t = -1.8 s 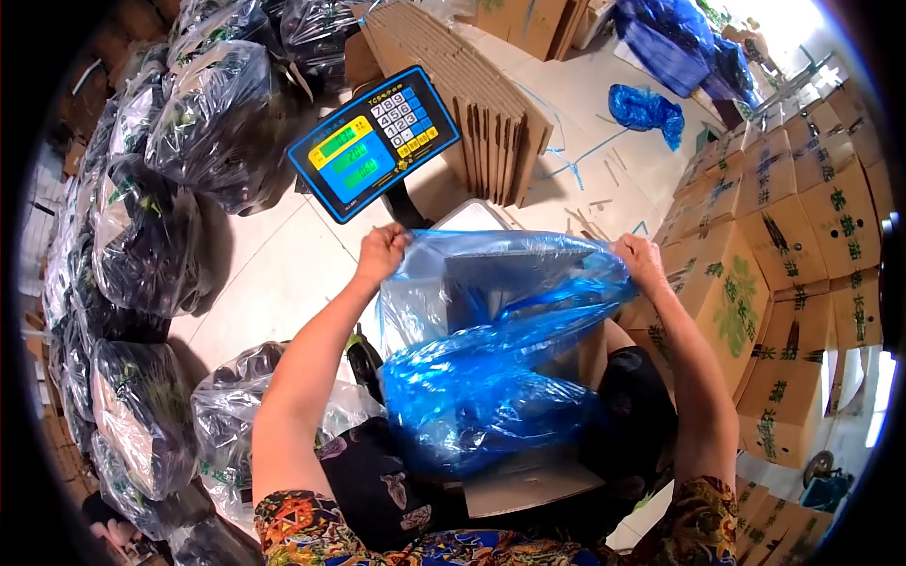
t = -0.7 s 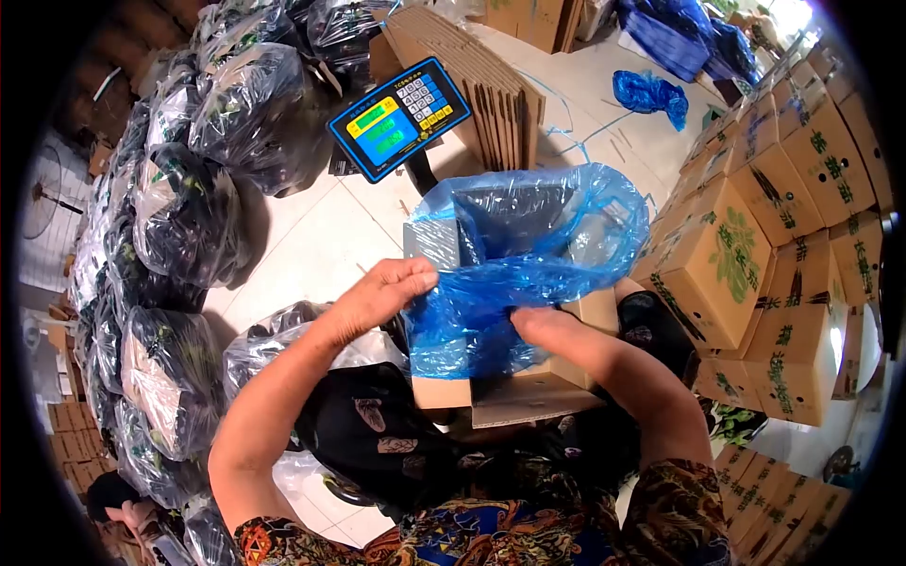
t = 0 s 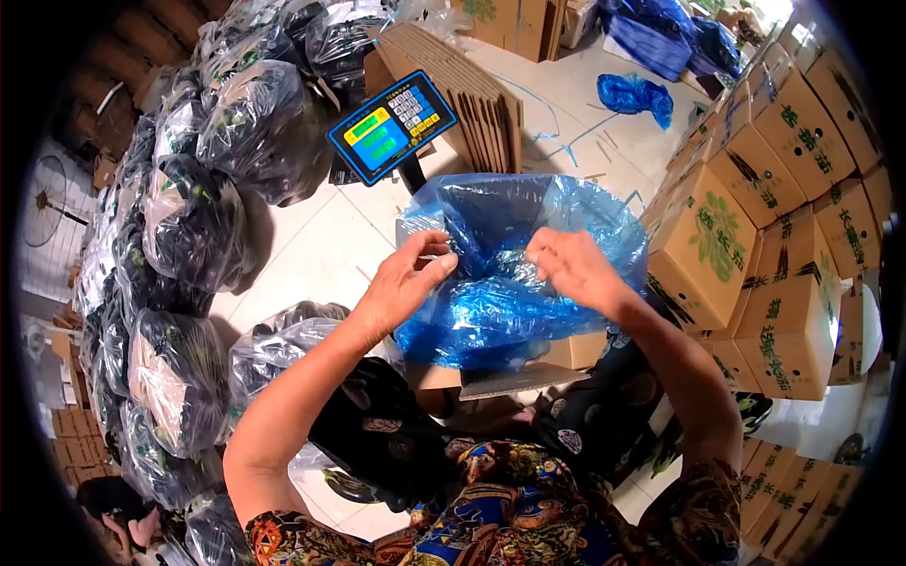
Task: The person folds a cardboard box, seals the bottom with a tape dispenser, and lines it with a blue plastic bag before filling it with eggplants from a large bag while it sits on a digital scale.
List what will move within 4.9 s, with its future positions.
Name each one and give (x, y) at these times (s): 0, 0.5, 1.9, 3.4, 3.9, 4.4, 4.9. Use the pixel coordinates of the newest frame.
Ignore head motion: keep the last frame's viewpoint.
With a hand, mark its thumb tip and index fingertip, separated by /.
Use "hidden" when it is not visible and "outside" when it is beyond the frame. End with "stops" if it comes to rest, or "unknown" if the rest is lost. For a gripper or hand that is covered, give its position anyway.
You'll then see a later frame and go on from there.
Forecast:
blue plastic liner bag: (517, 269) (521, 275) (505, 300) (501, 287) (490, 288) (532, 252) (526, 243)
open cardboard box: (510, 290) (510, 290) (503, 303) (500, 291) (495, 289) (536, 253) (529, 245)
large scarred eggplant: hidden hidden hidden hidden hidden (342, 460) (375, 445)
left hand: (455, 261)/(445, 244) (437, 326)/(439, 308) (418, 384)/(430, 369) (420, 334)/(402, 339) (415, 345)/(400, 350) (293, 456)/(295, 453) (395, 443)/(373, 434)
right hand: (533, 255)/(536, 258) (539, 318)/(539, 296) (563, 349)/(571, 335) (510, 406)/(494, 391) (560, 313)/(564, 298) (578, 308)/(583, 281) (578, 310)/(581, 271)

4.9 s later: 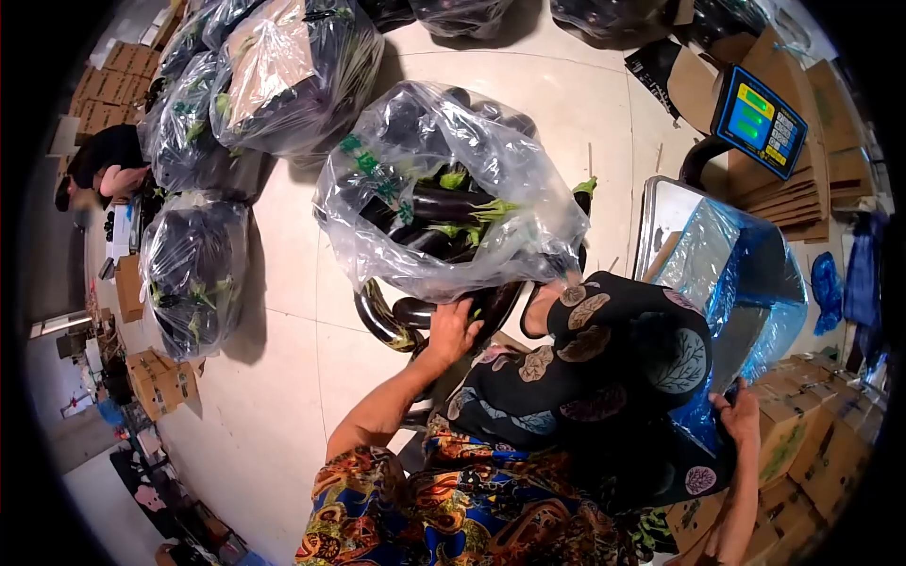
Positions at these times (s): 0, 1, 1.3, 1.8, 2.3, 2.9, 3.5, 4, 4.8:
blue plastic liner bag: (736, 311) (732, 317) (732, 317) (732, 317) (732, 317) (732, 317) (723, 326) (719, 329) (734, 331)
open cardboard box: (736, 314) (733, 321) (733, 321) (733, 321) (733, 321) (733, 321) (723, 331) (717, 334) (735, 333)
open clear bag of eggplants: (442, 191) (442, 191) (442, 191) (442, 191) (442, 191) (442, 191) (451, 191) (467, 191) (460, 190)
large scarred eggplant: (460, 308) (473, 269) (603, 217) (819, 241) (824, 250) (516, 328) (614, 279) stops
left hand: (479, 324)/(468, 297) (401, 217)/(421, 177) (526, 124)/(520, 111) (725, 94)/(704, 123) (757, 144)/(735, 141) (493, 335)/(495, 288) (543, 275)/(531, 267) (584, 270)/(586, 239) (479, 322)/(478, 270)
right hand: (717, 396)/(741, 375) (758, 375)/(758, 356) (735, 375)/(740, 333) (798, 287)/(751, 215) (762, 291)/(750, 230) (712, 326)/(712, 323) (649, 362)/(642, 361) (642, 370)/(639, 369) (742, 350)/(741, 338)

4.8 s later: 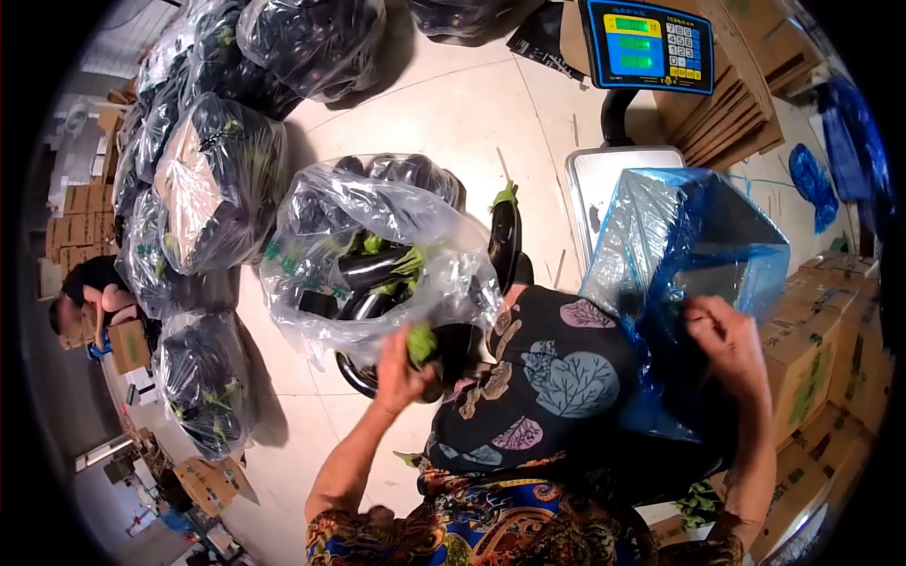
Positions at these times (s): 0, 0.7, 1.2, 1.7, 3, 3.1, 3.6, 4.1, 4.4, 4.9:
blue plastic liner bag: (687, 283) (687, 283) (689, 294) (691, 283) (683, 270) (683, 270) (683, 270) (683, 270) (685, 257) (681, 256)
open cardboard box: (689, 286) (689, 286) (688, 297) (691, 285) (686, 273) (686, 273) (686, 273) (686, 273) (686, 259) (685, 258)
large dark eggplant: (444, 354) (757, 367) (670, 310) hidden hidden hidden hidden hidden hidden hidden
slender dark eggplant: (504, 241) (504, 241) (504, 241) (504, 241) (504, 241) (504, 241) (504, 237) (500, 217) (501, 228) (547, 211)
left hand: (429, 367)/(409, 322) (725, 241)/(712, 211) (644, 245)/(668, 203) (650, 239)/(663, 201) (410, 291)/(411, 275) (427, 275)/(430, 255) (516, 226)/(511, 227) (502, 194)/(506, 200) (512, 225)/(485, 214) (375, 364)/(367, 335)
right hand: (695, 323)/(693, 306) (759, 412)/(751, 334) (657, 316)/(658, 298) (622, 298)/(627, 272) (636, 315)/(637, 307) (637, 316)/(637, 308) (652, 327)/(653, 324) (649, 317)/(648, 307) (648, 317)/(653, 311) (647, 313)/(651, 300)

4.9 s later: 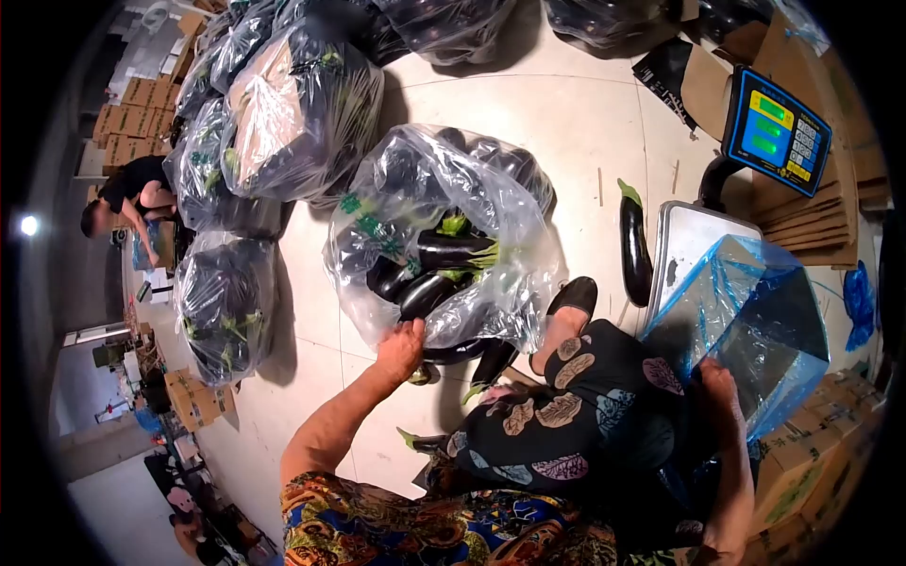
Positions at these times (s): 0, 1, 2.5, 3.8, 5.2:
blue plastic liner bag: (739, 340) (739, 345) (741, 344) (744, 365) (744, 365)
open cardboard box: (742, 342) (742, 348) (743, 348) (746, 370) (746, 370)
open clear bag of eggplants: (442, 241) (440, 246) (440, 246) (432, 223) (454, 238)
streaked purple eggplant: hidden (453, 309) (501, 346) (570, 257) (570, 257)
glossy dark eggplant: hidden hidden hidden (422, 222) (393, 229)
left hand: (416, 344)/(417, 313) (460, 333)/(447, 302) (482, 370)/(483, 345) (367, 143)/(388, 143) (372, 255)/(416, 215)
right hand: (693, 382)/(700, 371) (687, 386)/(689, 374) (694, 391)/(693, 377) (503, 237)/(513, 209) (567, 182)/(575, 182)

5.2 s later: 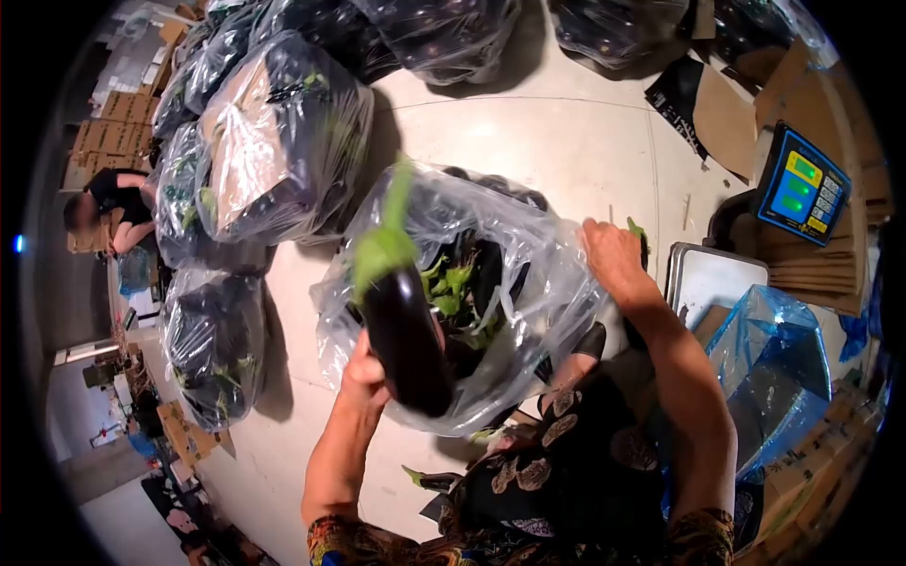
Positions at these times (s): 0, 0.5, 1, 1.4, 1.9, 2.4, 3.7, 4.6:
open clear bag of eggplants: (460, 294) (474, 301) (474, 301) (474, 301) (474, 301) (474, 301) (451, 298) (580, 344)
glossy dark eggplant: (403, 325) (625, 383) (762, 451) (741, 396) (706, 373) (726, 382) (734, 400) (734, 400)
long glossy eggplant: hidden hidden hidden hidden hidden hidden (496, 288) (451, 539)
left hand: (387, 370)/(427, 298) (649, 403)/(671, 344) (763, 403)/(761, 373) (680, 350)/(682, 337) (610, 350)/(613, 342) (430, 315)/(430, 308) (524, 303)/(519, 289) outside/(456, 528)
right hand: (584, 236)/(592, 235) (706, 399)/(728, 329) (761, 495)/(760, 483) (730, 419)/(748, 418) (691, 407)/(716, 397) (723, 410)/(726, 413) (689, 409)/(693, 392) (690, 496)/(695, 471)

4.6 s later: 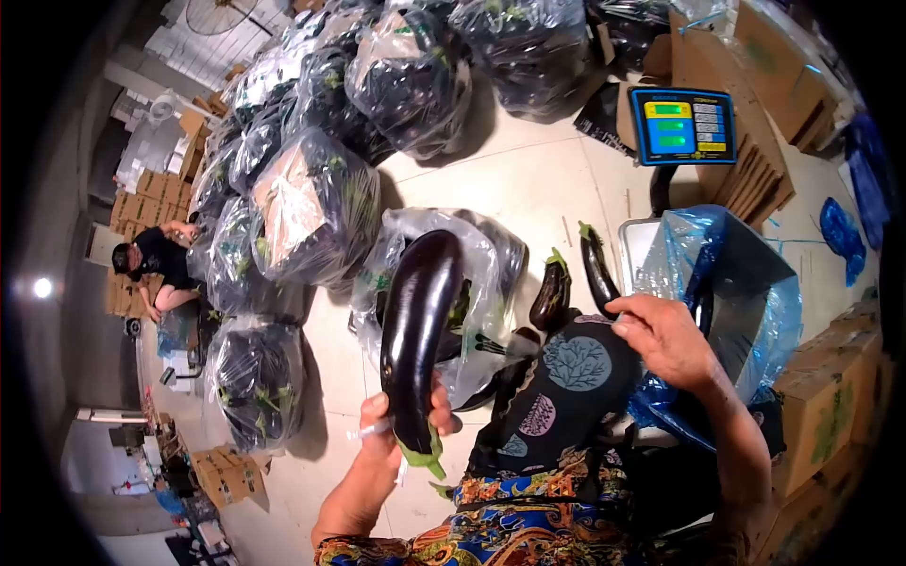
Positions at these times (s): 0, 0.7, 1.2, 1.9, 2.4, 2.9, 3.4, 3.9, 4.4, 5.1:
blue plastic liner bag: (715, 311) (722, 332) (715, 342) (713, 339) (713, 337) (713, 338) (711, 323) (709, 289) stops
open cardboard box: (718, 314) (719, 333) (712, 344) (711, 341) (711, 339) (710, 339) (711, 325) (709, 291) stops
open clear bag of eggplants: (446, 300) (446, 300) (446, 300) (446, 300) (446, 300) (446, 300) (450, 289) (429, 280) (427, 273) (447, 279)
long glossy eggplant: (418, 340) (722, 343) (716, 351) (718, 346) (718, 348) (719, 331) stops
clear plastic scrap: (371, 429) (691, 405) (684, 422) (688, 402) (701, 375) (714, 342) hidden hidden hidden hidden
left hand: (375, 395)/(433, 374) (722, 388)/(717, 346) (693, 408)/(699, 350) (721, 384)/(714, 360) (685, 404)/(694, 370) (687, 331)/(703, 329) (452, 293)/(446, 284) (482, 323)/(496, 297) (459, 306)/(462, 311) (447, 280)/(427, 255)
right hand: (621, 329)/(617, 309) (780, 341)/(776, 332) (774, 352)/(774, 341) (749, 377)/(752, 365) (745, 376)/(752, 370) (746, 374)/(754, 368) (718, 347)/(720, 332) (510, 279)/(525, 258) (508, 293)/(515, 302) (542, 254)/(541, 268)

